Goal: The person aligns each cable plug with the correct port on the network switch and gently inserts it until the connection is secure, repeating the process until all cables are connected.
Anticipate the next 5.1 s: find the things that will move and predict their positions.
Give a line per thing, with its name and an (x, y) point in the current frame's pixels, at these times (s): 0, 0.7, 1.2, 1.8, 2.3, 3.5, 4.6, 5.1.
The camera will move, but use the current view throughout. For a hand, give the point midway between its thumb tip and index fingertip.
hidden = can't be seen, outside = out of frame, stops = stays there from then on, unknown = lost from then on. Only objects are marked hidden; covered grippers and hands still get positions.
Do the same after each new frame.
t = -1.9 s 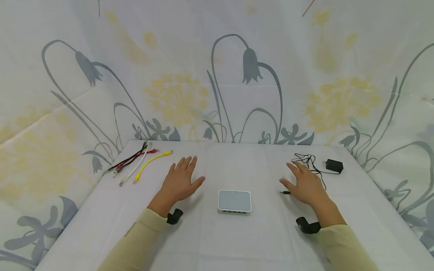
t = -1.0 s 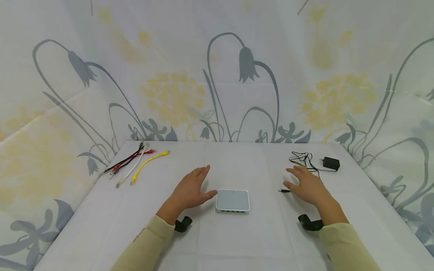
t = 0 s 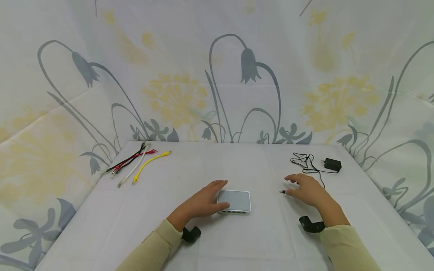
right hand: (286, 186) (289, 190) (288, 193) (286, 192) (281, 193) (268, 196) (260, 198) (258, 199)

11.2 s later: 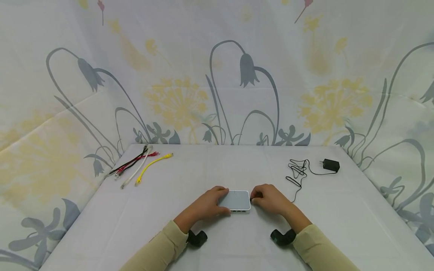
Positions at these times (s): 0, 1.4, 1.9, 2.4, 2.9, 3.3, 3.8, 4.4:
white and gray network switch: (235, 201) (235, 199) (234, 199) (235, 196) (236, 193) (242, 189) (249, 184) (253, 177)
black power adapter with cord: (300, 172) (301, 183) stops
left hand: (232, 199) (228, 195) (228, 194) (228, 191) (234, 190) (240, 185) (248, 177) (251, 171)
right hand: (254, 199) (250, 208) (241, 208) (240, 206) (241, 203) (244, 197) (252, 190) (254, 183)

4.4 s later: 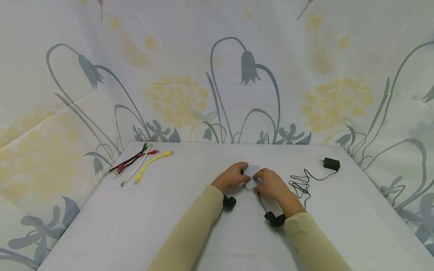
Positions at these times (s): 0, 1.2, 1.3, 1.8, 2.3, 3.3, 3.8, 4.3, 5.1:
left hand: (251, 170) (244, 176) (241, 177) (221, 173) (211, 169) (185, 163) (170, 164) (161, 166) (154, 171)

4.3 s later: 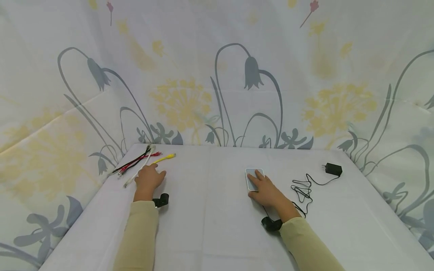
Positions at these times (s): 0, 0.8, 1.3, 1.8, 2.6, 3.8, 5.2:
yellow ethernet cable: (155, 162) (154, 164) (156, 165) (163, 165) (180, 166) (174, 181) (187, 185)
left hand: (164, 168) (157, 173) (153, 176) (163, 177) (184, 177) (200, 176) (211, 180)

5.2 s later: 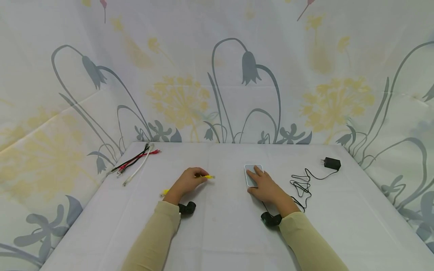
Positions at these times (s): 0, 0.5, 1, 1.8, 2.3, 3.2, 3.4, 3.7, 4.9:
yellow ethernet cable: (186, 182) (197, 185) (201, 184) (210, 184) (214, 184) (216, 184) stops
left hand: (210, 177) (220, 180) (225, 181) (234, 182) (238, 182) (240, 182) stops

